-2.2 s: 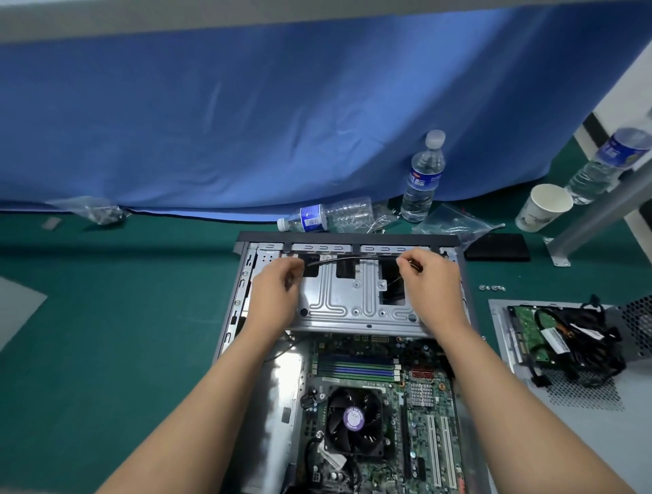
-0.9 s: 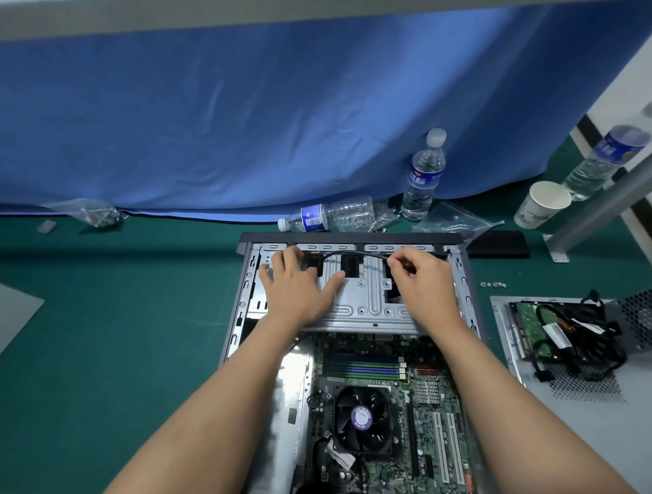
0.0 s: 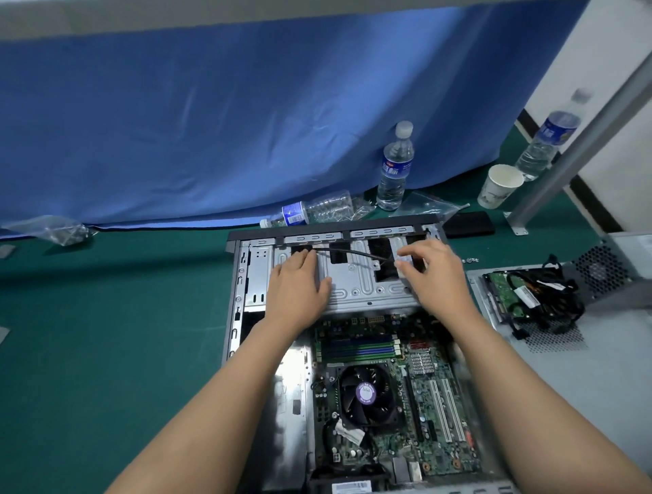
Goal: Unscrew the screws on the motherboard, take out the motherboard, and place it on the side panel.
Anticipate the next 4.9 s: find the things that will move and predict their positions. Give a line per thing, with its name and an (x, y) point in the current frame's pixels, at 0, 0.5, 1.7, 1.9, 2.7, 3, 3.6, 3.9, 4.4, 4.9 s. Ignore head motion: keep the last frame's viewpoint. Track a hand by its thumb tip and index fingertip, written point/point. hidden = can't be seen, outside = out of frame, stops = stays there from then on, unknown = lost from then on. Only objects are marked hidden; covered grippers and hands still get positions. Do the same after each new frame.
long black cable: (363, 254) (370, 285) stops
thin cable with white label: hidden hidden hidden hidden (427, 313) (427, 313) (427, 313) (415, 321) (423, 324) (419, 319)
left hand: (326, 269)/(311, 241) (350, 302)/(331, 264) (362, 309)/(346, 274) (367, 332)/(354, 307) (403, 379)/(384, 334) (404, 376)/(383, 337) (403, 374)/(381, 340) stops
right hand: (398, 259)/(397, 251) (403, 286)/(398, 276) (448, 317)/(433, 305) (409, 363)/(399, 346) (428, 328)/(423, 326) (426, 327)/(419, 326) (428, 339)/(419, 333) (422, 333)/(414, 328) (425, 340)/(423, 334) (423, 337)/(423, 330)

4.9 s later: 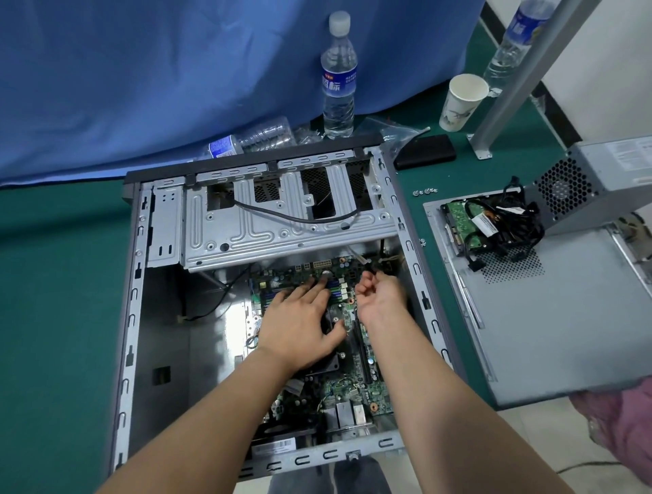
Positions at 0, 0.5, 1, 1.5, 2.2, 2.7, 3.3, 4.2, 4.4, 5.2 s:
thin cable with white label: (360, 259) (323, 260) (336, 256) (321, 263) (321, 221) (321, 192) (304, 186) (266, 180) (269, 186) (268, 188)
left hand: (343, 319)/(327, 289) (334, 322)/(324, 295) (345, 318)/(328, 284) (310, 275)/(315, 273) (293, 194)/(298, 190) (314, 193)/(315, 192) (241, 170)/(242, 171) (193, 173)/(192, 172) (198, 187)/(199, 188) (221, 207)/(217, 205)
right hand: (372, 278)/(370, 271) (329, 278)/(323, 272) (354, 264)/(353, 262) (347, 254)/(345, 249) (329, 232)/(323, 223) (319, 221)/(312, 215) (329, 256)/(324, 259) (316, 188)/(304, 180) (302, 187)/(287, 176) (297, 189)/(280, 185)

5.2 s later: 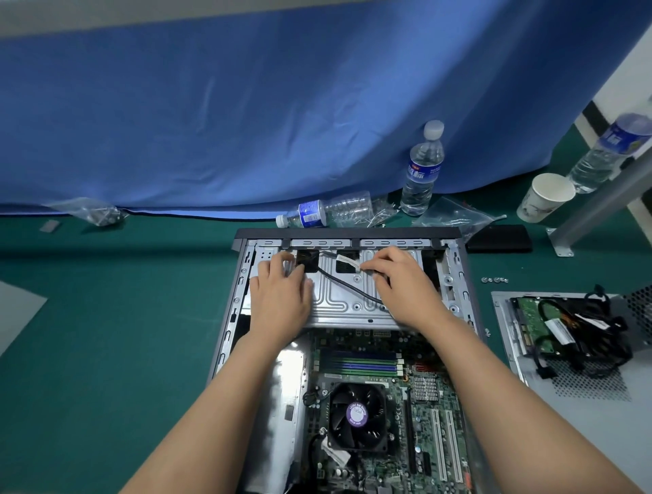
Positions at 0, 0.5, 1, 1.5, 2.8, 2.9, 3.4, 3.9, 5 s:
black cable with yellow connector: hidden hidden hidden (446, 335) (429, 340) (432, 341) (432, 338) (429, 341) (424, 338)
left hand: (307, 273)/(302, 268) (312, 281)/(304, 247) (369, 388)/(367, 372) (400, 409)/(377, 355) (399, 405)/(373, 367) (398, 404)/(373, 367) stops
right hand: (374, 269)/(359, 261) (382, 266)/(370, 257) (421, 333)/(407, 336) (427, 361)/(418, 354) (430, 351)/(431, 351) (433, 351)/(433, 352) (431, 352)/(433, 350) (432, 358)/(432, 347) (425, 357)/(419, 354)

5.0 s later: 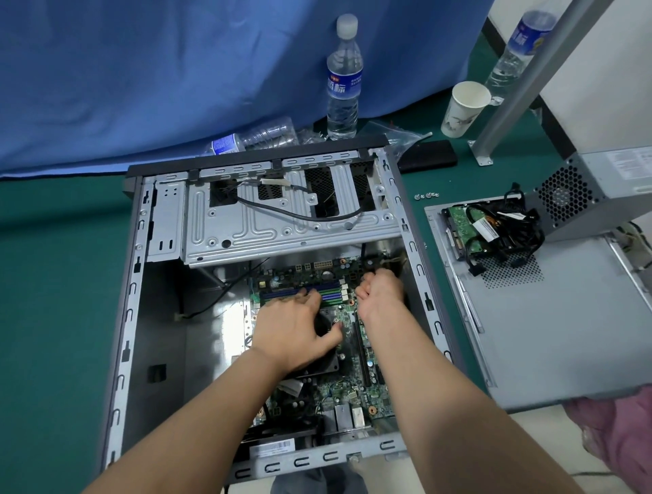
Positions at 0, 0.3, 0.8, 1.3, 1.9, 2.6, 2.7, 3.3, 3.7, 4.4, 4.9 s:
black cable with yellow connector: (364, 256) (343, 257) (334, 266) (325, 268) (323, 206) (301, 188) (299, 188) (310, 184) (307, 178) (333, 163) (306, 148)
left hand: (341, 322)/(316, 295) (342, 321)/(315, 297) (344, 322)/(319, 290) (299, 263)/(305, 270) (313, 189)/(322, 175) (289, 172)/(289, 172) (285, 173)/(285, 172) (300, 167)/(299, 160) (290, 155)/(291, 152) (305, 195)/(308, 190) (291, 176)/(288, 167)
right hand: (368, 276)/(361, 274) (352, 275)/(350, 275) (345, 265)/(342, 264) (344, 249)/(348, 238) (341, 225)/(333, 219) (337, 243)/(328, 229) (342, 250)/(330, 247) (308, 203)/(308, 201) (310, 187)/(315, 193) (328, 170)/(331, 179) (307, 155)/(300, 155)

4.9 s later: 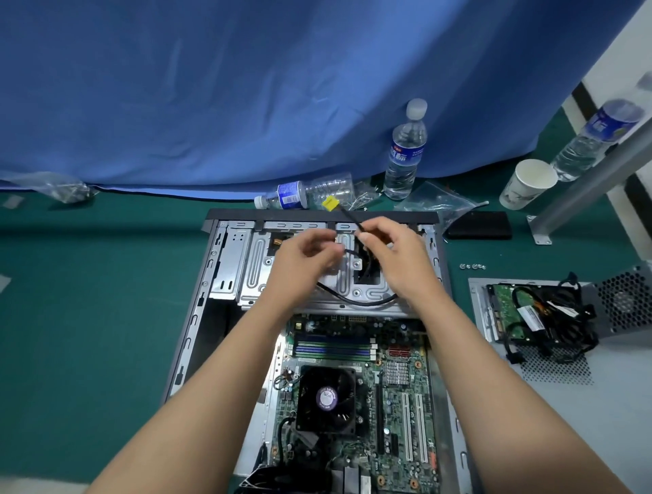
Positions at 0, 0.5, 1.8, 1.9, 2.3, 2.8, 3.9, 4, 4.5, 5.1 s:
black cable with yellow connector: (360, 228) (320, 231) (347, 246) (350, 248) (351, 247) (345, 247) (356, 262) (358, 261) (345, 268) (366, 349)
left hand: (342, 246)/(341, 236) (307, 230)/(312, 230) (329, 244)/(322, 248) (333, 247)/(326, 250) (335, 250)/(332, 253) (322, 247)/(326, 240) (367, 285)/(368, 274) (363, 282)/(367, 273) (331, 289)/(342, 255) (309, 320)/(317, 319)
right hand: (359, 230)/(353, 231) (326, 232)/(319, 228) (350, 275)/(368, 271) (355, 275)/(369, 273) (360, 270)/(368, 270) (357, 254)/(362, 250) (396, 289)/(381, 293) (390, 304)/(376, 311) (354, 311)/(359, 306) (383, 327)/(367, 336)

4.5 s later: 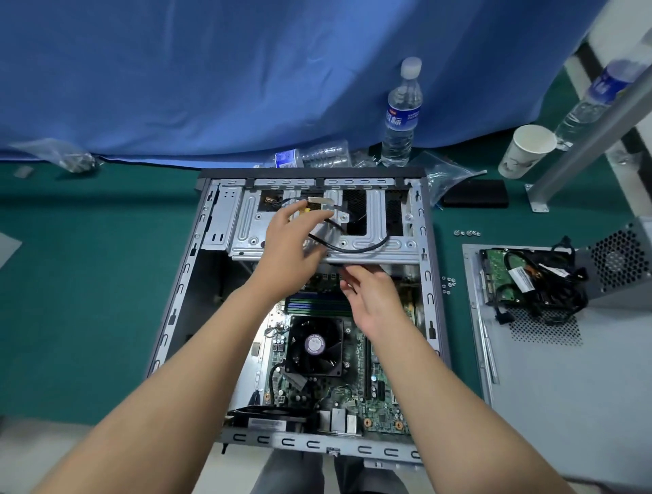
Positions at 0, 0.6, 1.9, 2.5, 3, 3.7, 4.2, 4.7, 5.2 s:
black cable with yellow connector: (334, 224) (354, 305) (389, 227) (389, 217) (387, 213) (366, 199) (368, 207) (361, 212) (372, 205)
left hand: (319, 243)/(330, 210) (298, 273)/(306, 273) (368, 246)/(366, 261) (392, 207)/(389, 204) (368, 193)/(365, 190) (319, 190)/(313, 189) (330, 208)/(339, 204) (332, 224)/(341, 211) (339, 222)/(351, 213)
right hand: (343, 266)/(348, 261) (372, 285)/(356, 292) (387, 268)/(378, 272) (384, 267)/(377, 264) (375, 266)/(375, 257) (376, 269)/(389, 258) (392, 238)/(383, 237) (378, 205)/(369, 205) (391, 198)/(383, 194)

